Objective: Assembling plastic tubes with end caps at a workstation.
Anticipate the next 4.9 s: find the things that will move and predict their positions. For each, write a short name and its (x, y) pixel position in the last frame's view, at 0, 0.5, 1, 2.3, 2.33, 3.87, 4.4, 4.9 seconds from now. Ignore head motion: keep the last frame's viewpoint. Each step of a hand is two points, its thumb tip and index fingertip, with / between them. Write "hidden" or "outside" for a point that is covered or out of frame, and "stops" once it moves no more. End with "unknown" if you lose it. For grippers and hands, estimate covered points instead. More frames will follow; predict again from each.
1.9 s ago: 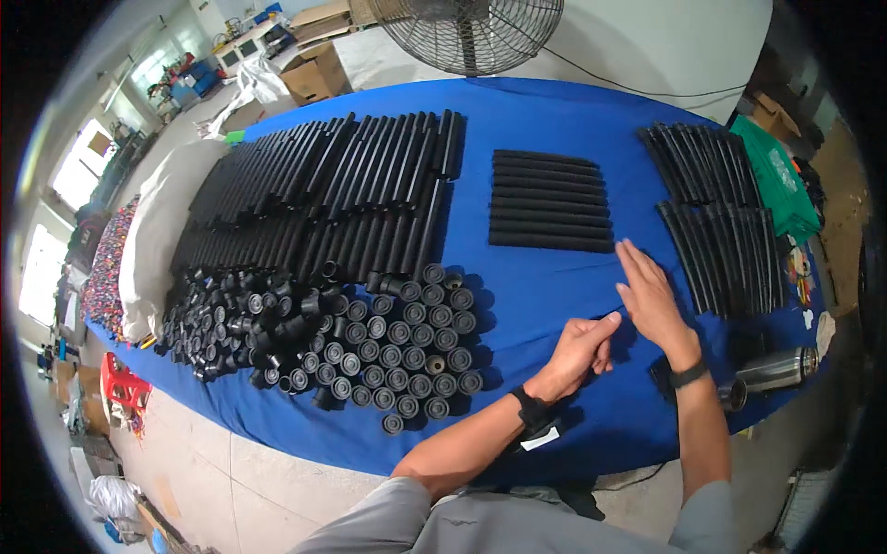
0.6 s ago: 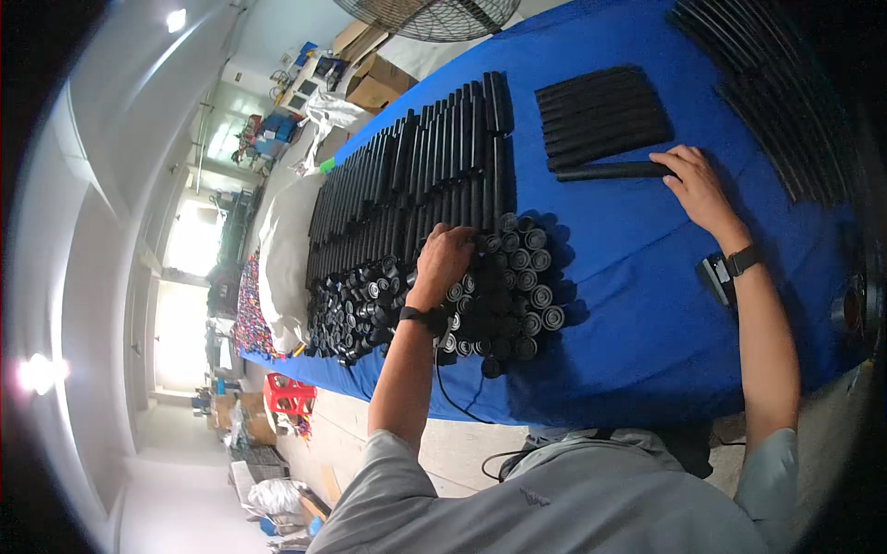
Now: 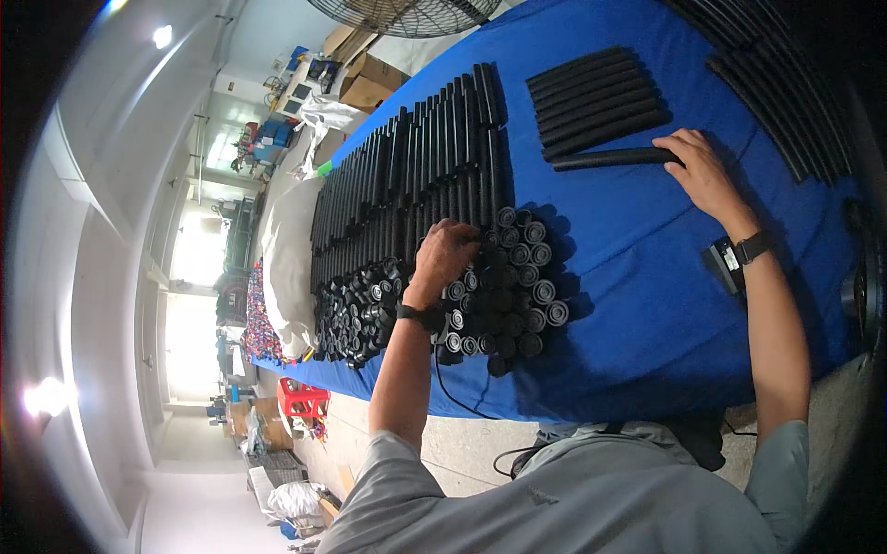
black plastic tube: (615, 158) (616, 158) (614, 158) (729, 240) (723, 245) (720, 233) (730, 241) (753, 220)
black round end cap: hidden (478, 240) (473, 242) (681, 262) (675, 271) (690, 273) (685, 283) (692, 260)
left hand: (472, 247)/(471, 231) (475, 251)/(482, 229) (469, 244)/(470, 225) (682, 223)/(706, 190) (680, 232)/(708, 196) (705, 241)/(717, 198) (702, 252)/(730, 223) (691, 222)/(713, 206)
right hand: (673, 163)/(661, 142) (672, 164)/(661, 141) (672, 165)/(661, 143) (779, 273)/(770, 261) (776, 273)/(770, 261) (775, 236)/(759, 248) (765, 256)/(765, 222) (763, 262)/(770, 237)

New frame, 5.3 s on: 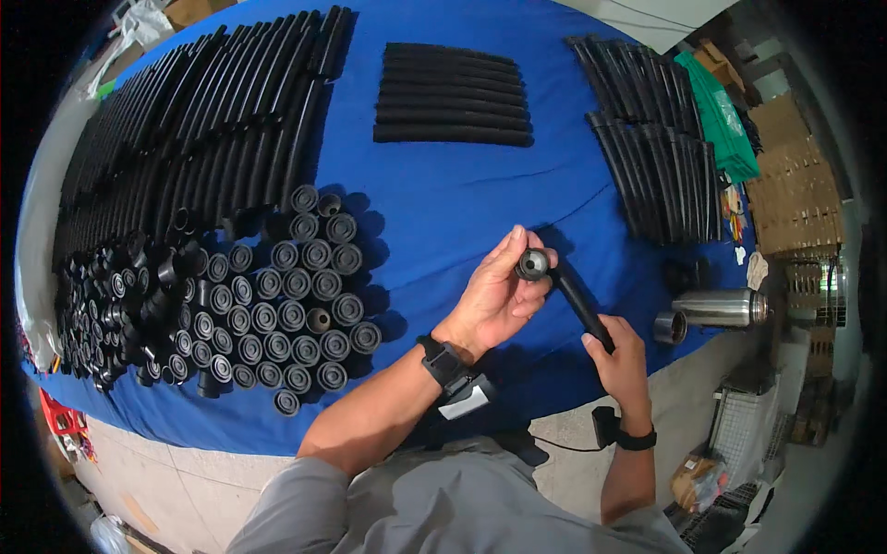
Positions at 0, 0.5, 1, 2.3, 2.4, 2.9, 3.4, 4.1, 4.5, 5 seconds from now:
black plastic tube: (579, 305) (581, 302) (527, 329) (527, 327) (526, 328) (529, 319) (549, 322) (559, 311) (561, 310) (558, 304)
black round end cap: (534, 263) (510, 249) (500, 248) (501, 249) (501, 251) (503, 246) (524, 241) (519, 226) stops
left hand: (510, 228)/(537, 242) (487, 206)/(519, 229) (461, 199)/(511, 233) (480, 205)/(514, 242) (481, 204)/(515, 244) (487, 200)/(523, 237) (554, 235)/(540, 232) (543, 227)/(524, 214) stops
right hand: (589, 334)/(598, 315) (583, 351)/(583, 331) (543, 369)/(523, 354) (530, 385)/(542, 330) (531, 383)/(543, 329) (538, 374)/(551, 325) (566, 363)/(544, 345) (588, 361)/(561, 341) (574, 366)/(551, 345) (580, 355)/(573, 336)

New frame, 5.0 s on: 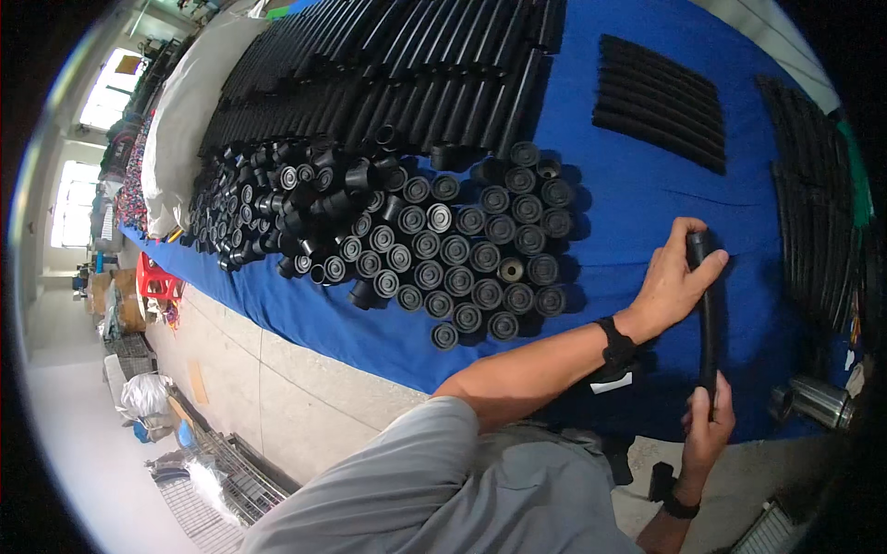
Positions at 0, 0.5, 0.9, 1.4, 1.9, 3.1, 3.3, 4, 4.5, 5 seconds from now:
black plastic tube: (710, 332) (704, 335) (701, 333) (706, 332) (706, 334) (805, 241) (805, 238) (800, 222) hidden hidden
black plastic tube: (663, 141) (663, 141) (663, 141) (663, 141) (663, 141) (663, 141) (663, 141) (663, 141) (661, 137) (667, 198)
black round end cap: (700, 244) (691, 240) (691, 239) (694, 246) (699, 238) (801, 187) (800, 186) (797, 179) hidden hidden
left hand: (721, 254)/(702, 234) (706, 250)/(695, 232) (703, 247)/(696, 230) (707, 252)/(700, 234) (706, 251)/(700, 236) (718, 291)/(712, 287) (719, 293)/(712, 291) (722, 291)/(715, 290) (743, 333)/(704, 355) (738, 327)/(705, 347)
right hand: (708, 389)/(707, 369) (719, 383)/(693, 380) (714, 385)/(688, 379) (710, 381)/(698, 373) (711, 380)/(695, 379) (800, 260)/(810, 263) (800, 258)/(811, 258) (793, 247)/(809, 232) (708, 188)/(699, 149) (694, 246)/(699, 214)

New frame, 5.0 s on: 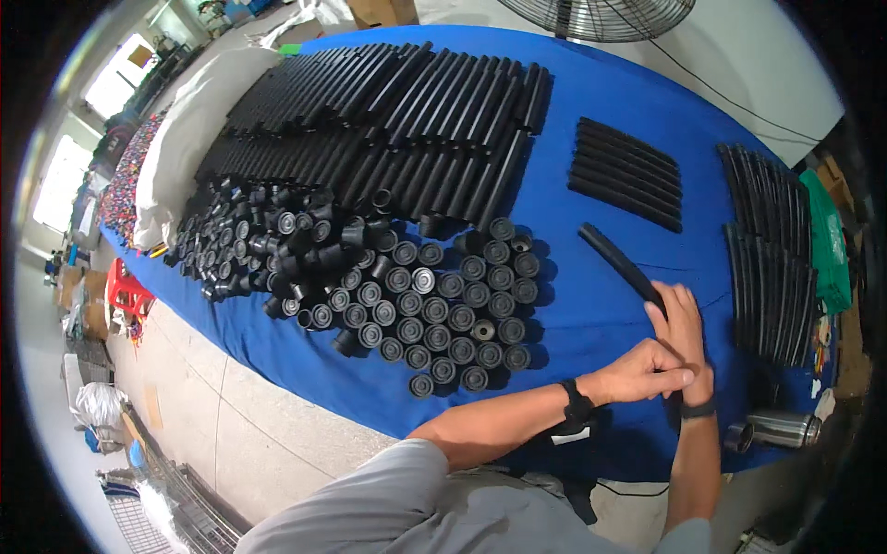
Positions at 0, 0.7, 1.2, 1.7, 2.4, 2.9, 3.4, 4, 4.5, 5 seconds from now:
black plastic tube: (625, 267) (619, 312) (613, 308) (655, 300) (671, 385) (694, 379) (680, 367) (683, 378) (680, 381) (685, 370)
black round end cap: (473, 242) (462, 236) (455, 231) (649, 333) (647, 356) (640, 366) (644, 375) (642, 380) (641, 383) (655, 361)
left hand: (689, 374)/(659, 395) (500, 248)/(518, 238) (446, 238)/(464, 219) (644, 314)/(657, 315) (662, 371)/(684, 358) (668, 345)/(681, 362) (677, 368)/(694, 345) (678, 369)/(697, 355) (675, 372)/(697, 361) (669, 331)/(686, 323)
right hand: (649, 309)/(655, 281) (643, 356)/(658, 330) (638, 355)/(655, 330) (675, 353)/(672, 345) (653, 410)/(680, 389) (677, 399)/(697, 375) (700, 386)/(686, 389) (675, 402)/(692, 376) (673, 411)/(696, 381) (668, 407)/(692, 389)

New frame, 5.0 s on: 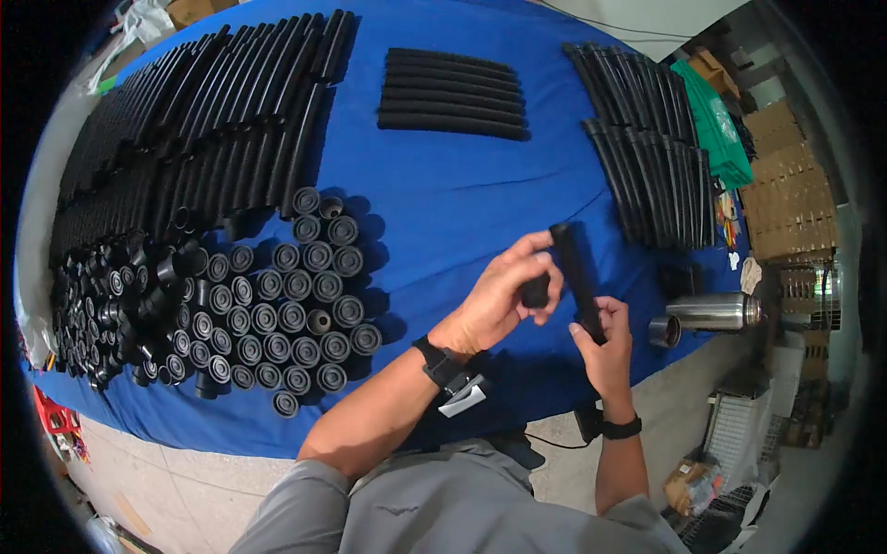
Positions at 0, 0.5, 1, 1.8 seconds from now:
black plastic tube: (578, 283) (577, 290) (581, 292) (523, 330)
black round end cap: (535, 291) (527, 262) (517, 257) (496, 253)
left hand: (540, 254)/(561, 238) (509, 228)/(537, 242) (503, 221)/(534, 232) (478, 208)/(502, 245)
right hand: (572, 327)/(593, 301) (581, 334)/(597, 311) (590, 338)/(590, 318) (538, 375)/(527, 349)

